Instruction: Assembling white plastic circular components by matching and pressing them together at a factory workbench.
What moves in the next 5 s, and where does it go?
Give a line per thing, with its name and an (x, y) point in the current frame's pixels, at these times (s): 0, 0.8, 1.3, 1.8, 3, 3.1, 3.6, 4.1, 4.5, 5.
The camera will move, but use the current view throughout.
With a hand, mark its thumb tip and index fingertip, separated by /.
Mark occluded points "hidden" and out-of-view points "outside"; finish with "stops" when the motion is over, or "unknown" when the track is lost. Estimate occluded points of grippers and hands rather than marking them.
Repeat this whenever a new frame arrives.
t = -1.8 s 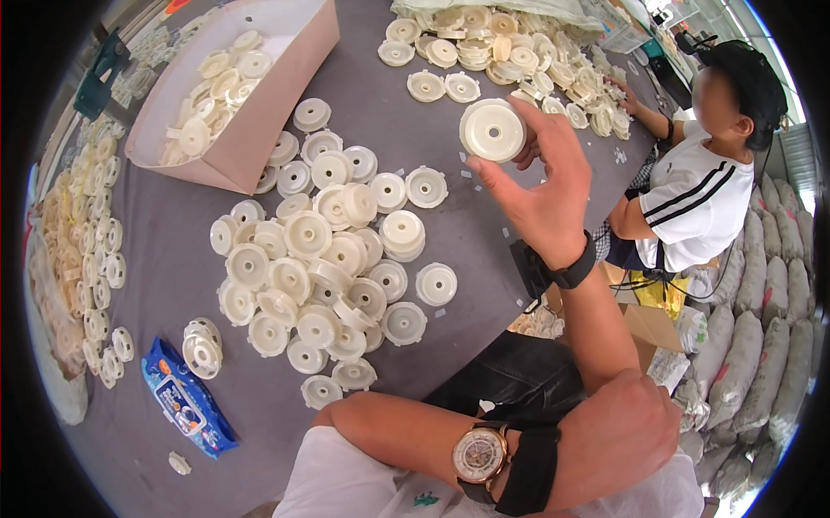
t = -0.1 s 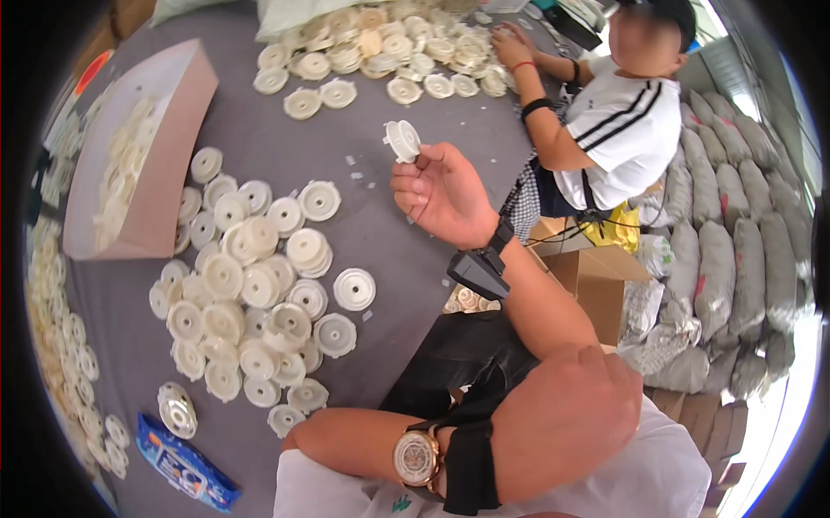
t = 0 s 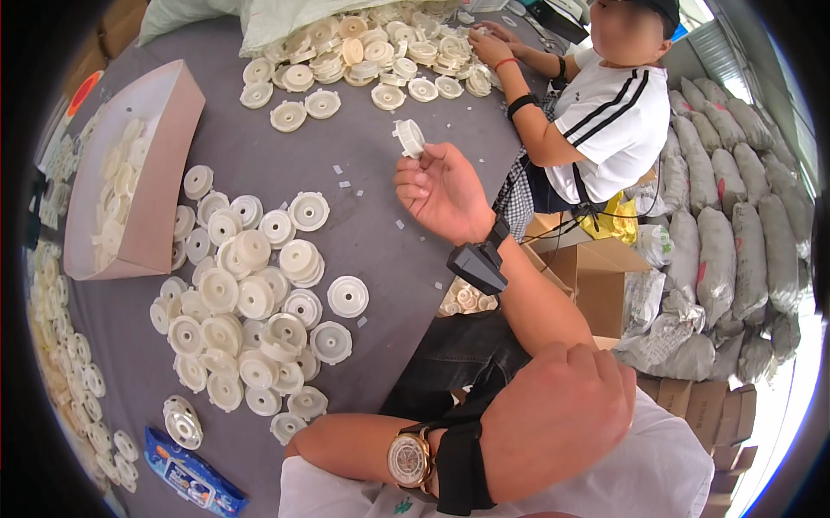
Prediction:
white plastic disc: (409, 139) (437, 138) (368, 198) (285, 330) stops
white plastic disc: (388, 96) (388, 96) (388, 96) (388, 96) (388, 96) (388, 96) (385, 116) (408, 152) hidden hidden
pair of white plastic discs: (436, 88) (436, 88) (436, 88) (436, 88) (436, 88) (436, 88) (436, 88) (436, 88) (436, 88) (400, 81)
left hand: (594, 398)/(588, 387) (584, 379)/(579, 372) (595, 380)/(587, 370) (600, 382)/(592, 369) (600, 398)/(590, 385) (607, 395)/(594, 385) (604, 384)/(592, 371) (601, 388)/(592, 381) (602, 391)/(592, 383) (594, 384)/(586, 369)
right hand: (426, 146)/(418, 154) (450, 144)/(443, 154) (387, 190)/(376, 201) (308, 150)/(298, 139) (504, 244)/(498, 232) (475, 193)/(472, 188) (402, 102)/(401, 110) (436, 132)/(428, 145) (491, 182)/(490, 181) (411, 92)/(409, 86)

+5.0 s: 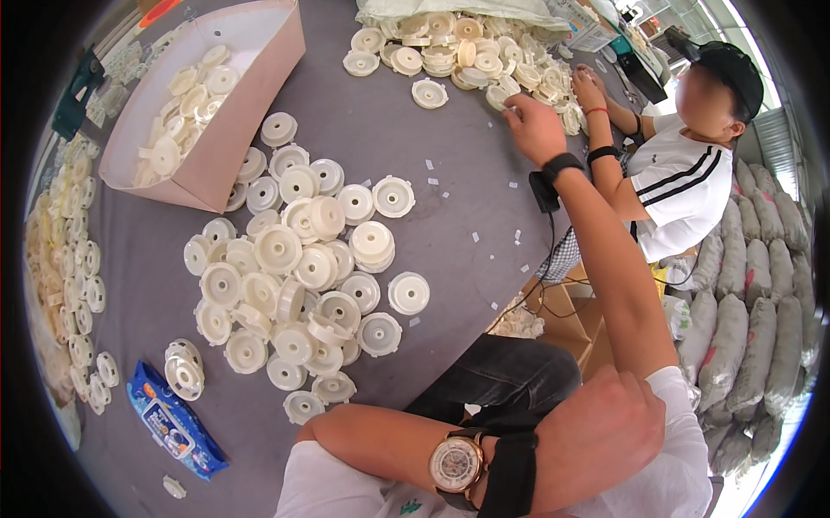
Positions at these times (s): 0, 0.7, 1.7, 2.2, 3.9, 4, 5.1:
pair of white plastic discs: (501, 98) (525, 194) (565, 235) hidden hidden hidden hidden
white plastic disc: hidden (547, 118) (547, 118) (547, 118) (532, 146) (536, 146) (571, 174)
left hand: (620, 430)/(618, 415) (623, 433)/(611, 424) (622, 427)/(612, 415) (617, 430)/(612, 418) (622, 422)/(613, 412) (621, 422)/(613, 411) (610, 416)/(601, 421)
right hand: (508, 113)/(508, 106) (549, 197)/(525, 179) (575, 245)/(570, 238) (545, 188)/(545, 154) (507, 178)/(545, 120) (512, 179)/(547, 120) (572, 201)/(583, 185)

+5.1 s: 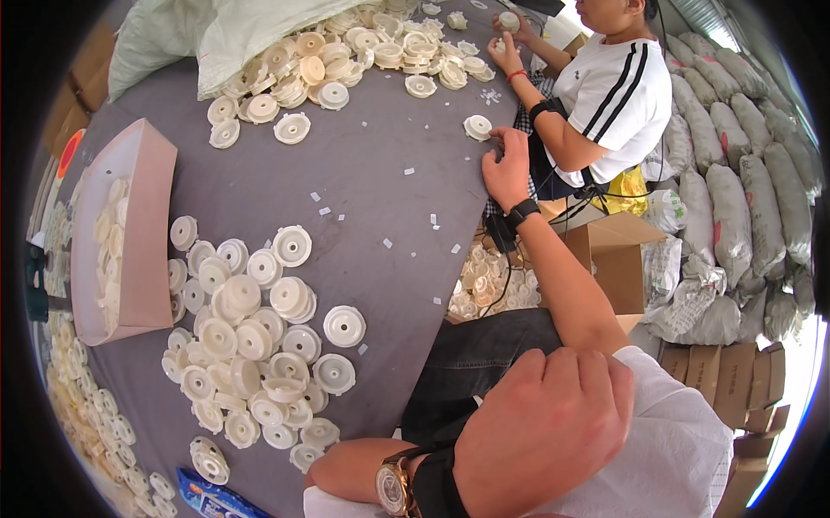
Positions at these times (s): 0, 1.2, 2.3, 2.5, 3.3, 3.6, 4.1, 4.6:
greyish white plastic disc: (333, 96) (328, 93) (253, 253) stops
cream plastic disc: (262, 109) (262, 109) (267, 107) (248, 140) (274, 179) (285, 183) (301, 168) (301, 168)
white plastic disc: hidden hidden hidden hidden (283, 166) (302, 184) (340, 216) (329, 225)
left hand: (586, 390)/(572, 403) (595, 391)/(585, 382) (613, 414)/(592, 399) (616, 405)/(594, 395) (617, 420)/(598, 407) (625, 412)/(607, 402) (637, 400)/(623, 392) (623, 419)/(605, 406)
right hand: (490, 153)/(494, 131) (336, 111)/(342, 82) (270, 119)/(267, 90) (274, 133)/(266, 110) (292, 173)/(266, 158) (298, 196)/(254, 187) (355, 234)/(329, 192) (290, 292)/(259, 269)

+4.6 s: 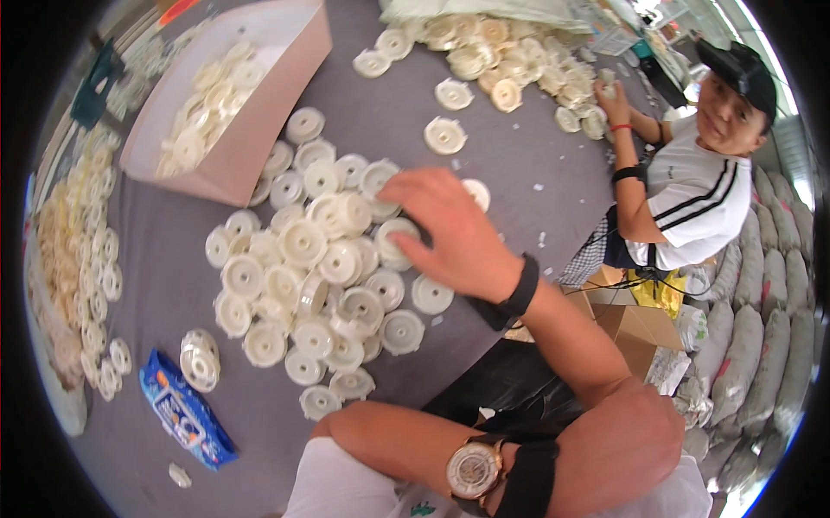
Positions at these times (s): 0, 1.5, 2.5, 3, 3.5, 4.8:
white plastic disc: (454, 93) (454, 93) (454, 93) (454, 93) (454, 93) (520, 159)
cream plastic disc: (445, 135) (445, 135) (438, 141) (520, 215) (586, 292) hidden
left hand: (644, 456)/(634, 442) (641, 438)/(629, 428) (631, 451)/(628, 440) (632, 442)/(623, 434) (628, 451)/(621, 442) (631, 451)/(628, 434)
right hand: (403, 235)/(391, 199) (494, 256)/(495, 217) (447, 157)/(427, 119) (561, 230)/(497, 163) (584, 313)/(573, 273) (559, 135)/(511, 116)

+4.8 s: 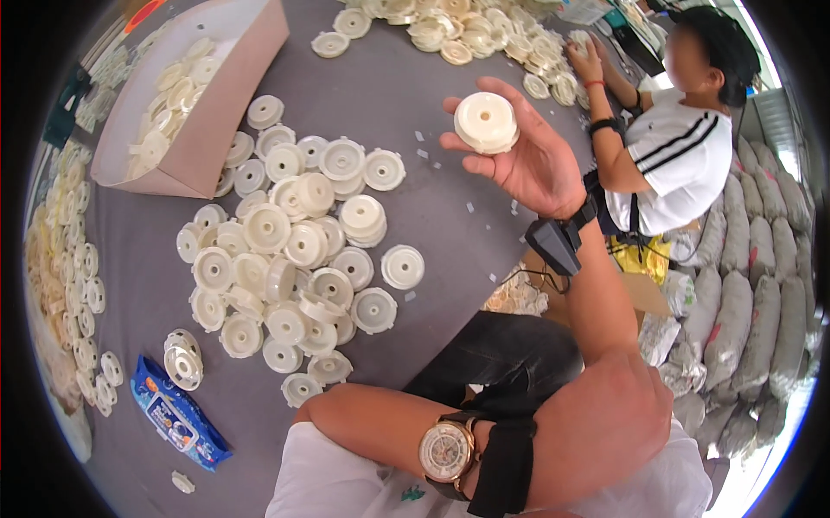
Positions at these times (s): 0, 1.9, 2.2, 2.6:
left hand: (625, 422)/(621, 404) (616, 424)/(607, 414) (628, 422)/(620, 414) (637, 436)/(632, 424)
right hand: (525, 95)/(475, 80) (568, 253)/(562, 241) (476, 245)/(464, 216) (366, 231)/(366, 188)

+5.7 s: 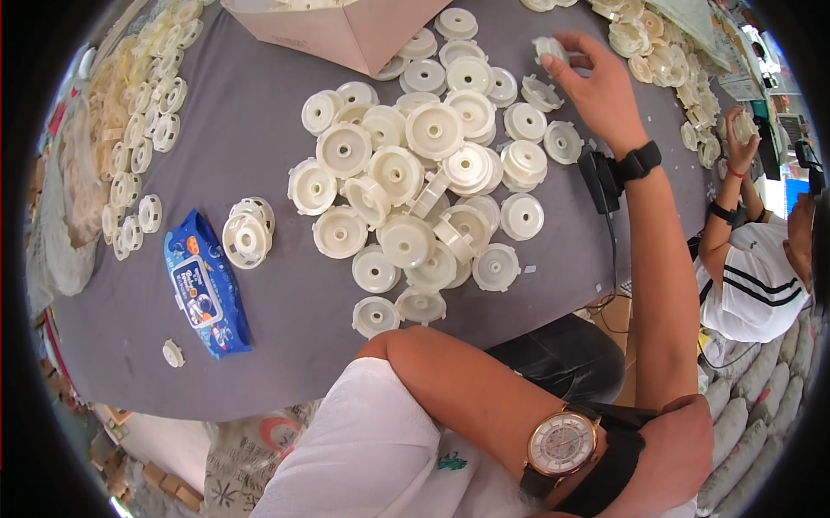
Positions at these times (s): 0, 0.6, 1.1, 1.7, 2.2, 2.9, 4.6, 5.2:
white plastic disc: (550, 52) (506, 50) stops
greyish white plastic disc: (431, 194) (435, 189) (519, 189) (556, 53) (541, 56) stops
white plastic disc: hidden hidden hidden hidden hidden (521, 116) (583, 103) (583, 103)
white plastic disc: (467, 167) (467, 167) (467, 167) (467, 167) (467, 167) (467, 167) (501, 179) (597, 154)
right hand: (544, 62)/(556, 40) (465, 205)/(445, 165) (549, 201)/(531, 158) (569, 60)/(562, 42) (487, 91)/(448, 57) (514, 152)/(524, 86) (500, 213)/(511, 158) (587, 173)/(611, 145)

